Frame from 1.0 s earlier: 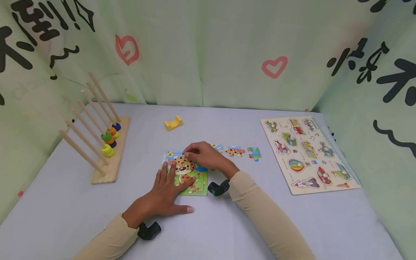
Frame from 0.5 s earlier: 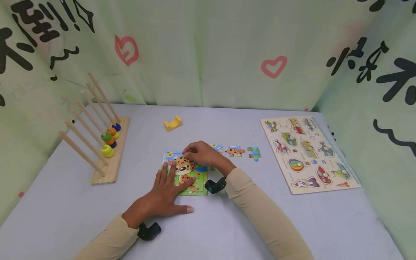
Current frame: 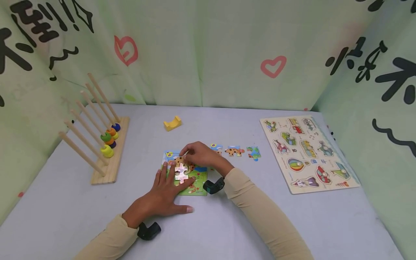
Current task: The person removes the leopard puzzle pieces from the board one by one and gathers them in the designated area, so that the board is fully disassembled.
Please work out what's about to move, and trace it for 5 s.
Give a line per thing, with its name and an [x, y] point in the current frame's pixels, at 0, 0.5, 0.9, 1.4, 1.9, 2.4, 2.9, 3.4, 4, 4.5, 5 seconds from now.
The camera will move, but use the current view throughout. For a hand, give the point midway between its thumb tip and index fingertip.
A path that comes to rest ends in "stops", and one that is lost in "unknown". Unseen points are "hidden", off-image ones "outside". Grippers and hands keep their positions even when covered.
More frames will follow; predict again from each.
leopard face puzzle piece: [181, 173] [181, 171] [183, 169] [192, 167] [206, 163] [219, 164] [228, 165] [235, 167] [235, 167] [236, 171] [236, 171]
right hand: [189, 156] [187, 162] [188, 159] [197, 154] [209, 151] [222, 153] [233, 154] [239, 156] [240, 157] [237, 148] [215, 151]

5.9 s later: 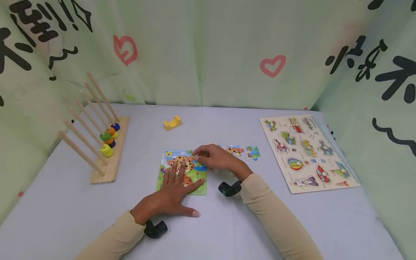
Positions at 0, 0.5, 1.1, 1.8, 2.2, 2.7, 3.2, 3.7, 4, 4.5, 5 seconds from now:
blue and green edge puzzle piece: [200, 168] [200, 168] [199, 169] [198, 167] [199, 168] [209, 165] [223, 164] [237, 166] [246, 167] [253, 167] [253, 167]
right hand: [200, 156] [198, 157] [198, 160] [199, 166] [202, 163] [212, 158] [225, 156] [240, 157] [248, 161] [256, 162] [259, 161]

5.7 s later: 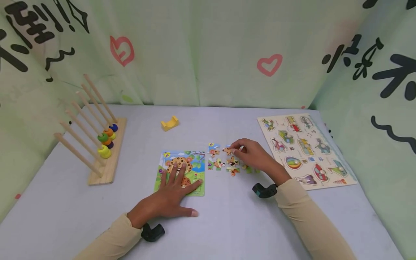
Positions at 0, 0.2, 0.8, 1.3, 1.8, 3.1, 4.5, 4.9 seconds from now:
green grass corner puzzle piece: hidden hidden hidden hidden [166, 185] [166, 184] [168, 177] [180, 175]
left hand: [205, 194] [205, 194] [206, 195] [196, 191] [186, 197] unknown
right hand: [237, 149] [233, 150] [223, 151] [196, 157] [183, 165] [171, 170] [177, 164] [188, 164]

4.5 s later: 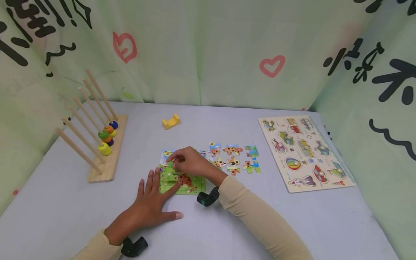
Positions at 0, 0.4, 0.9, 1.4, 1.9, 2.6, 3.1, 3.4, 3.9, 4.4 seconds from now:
green grass corner puzzle piece: [169, 176] [181, 174] [201, 175] [215, 181] [215, 184] stops
right hand: [178, 163] [189, 163] [208, 165] [219, 171] [220, 174] [219, 170] [202, 164] [197, 167] [188, 168] [186, 171]

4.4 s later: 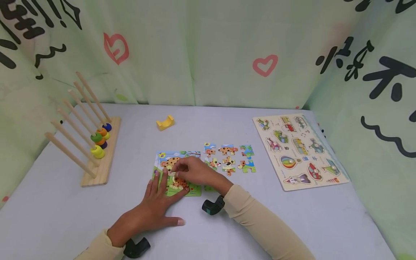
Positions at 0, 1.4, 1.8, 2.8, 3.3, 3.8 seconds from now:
leopard body puzzle piece: [179, 183] [193, 179] [204, 178] [232, 184] stops
right hand: [181, 172] [197, 171] [208, 169] [235, 177] [234, 173] [213, 169]

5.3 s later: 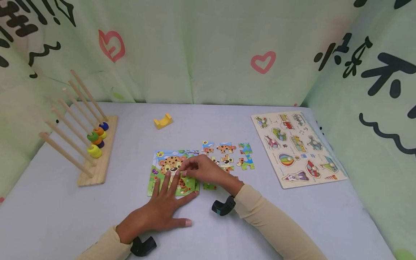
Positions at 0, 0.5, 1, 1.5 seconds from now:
green corner puzzle piece with leopard tail: [189, 184] [190, 182] [209, 177] [228, 180]
right hand: [189, 171] [195, 173] [212, 167] [230, 169]

